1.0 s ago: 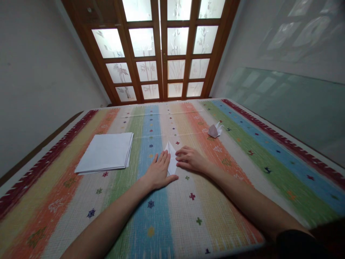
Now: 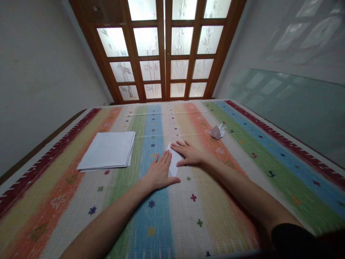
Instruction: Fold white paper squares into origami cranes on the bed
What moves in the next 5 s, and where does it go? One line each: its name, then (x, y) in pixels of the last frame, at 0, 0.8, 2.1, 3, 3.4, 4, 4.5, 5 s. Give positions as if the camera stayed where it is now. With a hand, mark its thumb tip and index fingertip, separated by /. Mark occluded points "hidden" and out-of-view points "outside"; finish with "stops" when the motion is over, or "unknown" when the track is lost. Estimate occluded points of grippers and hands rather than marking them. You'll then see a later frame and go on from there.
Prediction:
partly folded white origami paper: (173, 159) (170, 157) (167, 155) (170, 143) (165, 146) (170, 156) stops
left hand: (180, 181)/(173, 155) (161, 161)/(163, 143) (166, 154)/(160, 144) (149, 146)/(159, 145) (164, 152)/(165, 153) (170, 162)/(167, 147) (172, 166)/(174, 160) (168, 160)/(169, 162)
right hand: (177, 167)/(170, 147) (175, 161)/(168, 147) (170, 152)/(172, 151) (176, 148)/(177, 142) (174, 149)/(176, 143) (180, 153)/(178, 151) (175, 164)/(171, 159) (174, 160)/(174, 162)

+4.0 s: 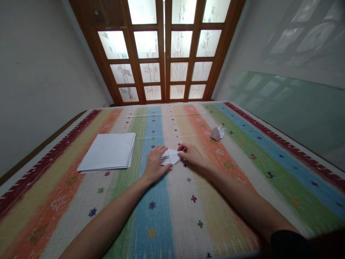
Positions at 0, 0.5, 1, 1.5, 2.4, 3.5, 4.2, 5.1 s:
left hand: (170, 163)/(167, 149) (172, 167)/(174, 161) (168, 162)/(169, 163) (166, 162)/(165, 164) (158, 160)/(155, 160) (181, 180)/(172, 162) stops
right hand: (180, 155)/(178, 152) (175, 165)/(171, 161) (174, 161)/(174, 164) (177, 160)/(175, 162) (171, 158)/(176, 159) (180, 159)/(180, 159) (170, 153)/(166, 149) (172, 153)/(170, 156)

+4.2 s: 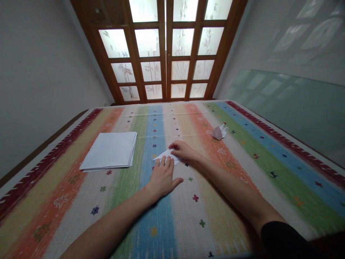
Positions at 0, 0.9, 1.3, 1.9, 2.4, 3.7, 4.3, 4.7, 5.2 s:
left hand: (183, 178)/(174, 160) (183, 179)/(173, 160) (182, 179)/(171, 159) (181, 179)/(171, 159) (179, 175)/(170, 158) (166, 159)/(167, 161) (166, 161)/(166, 163) (163, 157)/(159, 159) (165, 160)/(165, 157)
right hand: (172, 152)/(167, 148) (174, 152)/(171, 155) unknown

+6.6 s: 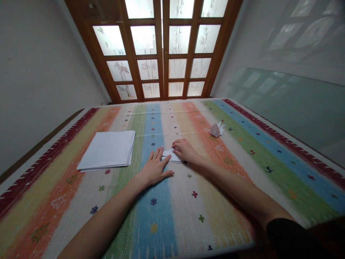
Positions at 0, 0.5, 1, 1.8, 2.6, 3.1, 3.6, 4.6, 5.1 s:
partly folded white origami paper: (170, 155) (171, 157) (171, 157) (167, 157) (173, 158) (175, 157) (171, 146) (171, 152) (170, 152)
left hand: (173, 173)/(170, 156) (173, 171)/(169, 158) (172, 172)/(169, 155) (169, 171)/(162, 156) (170, 163)/(173, 156) (172, 163)/(175, 157) (171, 152)/(168, 156) (170, 152)/(168, 151) (170, 155)/(163, 148)
right hand: (174, 150)/(172, 150) (174, 154)/(175, 157) (176, 156)/(173, 158) (172, 165)/(165, 156) (176, 162)/(171, 158) (179, 158)/(175, 152) (178, 146)/(182, 135) (174, 152)/(178, 145) (172, 155)/(176, 151)

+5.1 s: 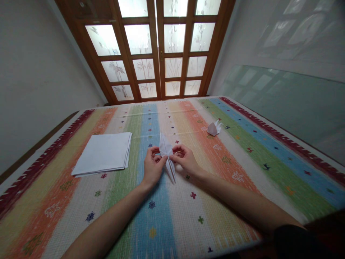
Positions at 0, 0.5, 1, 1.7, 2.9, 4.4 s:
partly folded white origami paper: (167, 153) (167, 152) (166, 152) (165, 153) (164, 153) (177, 148)
left hand: (167, 156)/(160, 150) (167, 155)/(163, 159) (169, 159)/(168, 156) (167, 154)/(164, 152) (168, 154)/(167, 155) (177, 162)/(173, 175)
right hand: (169, 157)/(174, 152) (170, 155)/(173, 157) (172, 159)/(169, 161) (167, 162)/(168, 151) (168, 154)/(172, 158) (178, 144)/(181, 150)

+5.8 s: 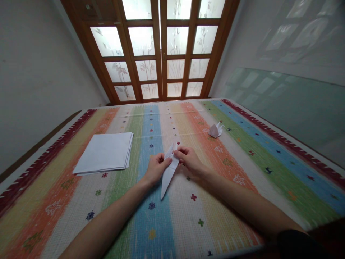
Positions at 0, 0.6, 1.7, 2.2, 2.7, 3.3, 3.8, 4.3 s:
left hand: (173, 158)/(167, 163) (176, 163)/(175, 163) (173, 163)/(170, 168) (174, 163)/(171, 168) (175, 164)/(173, 167) stops
right hand: (173, 152)/(175, 156) (175, 149)/(178, 155) (176, 148)/(179, 151) (177, 149)/(181, 149) (179, 148)/(183, 145) (177, 148)/(178, 149) (179, 145)/(178, 146) (176, 149)/(178, 152)

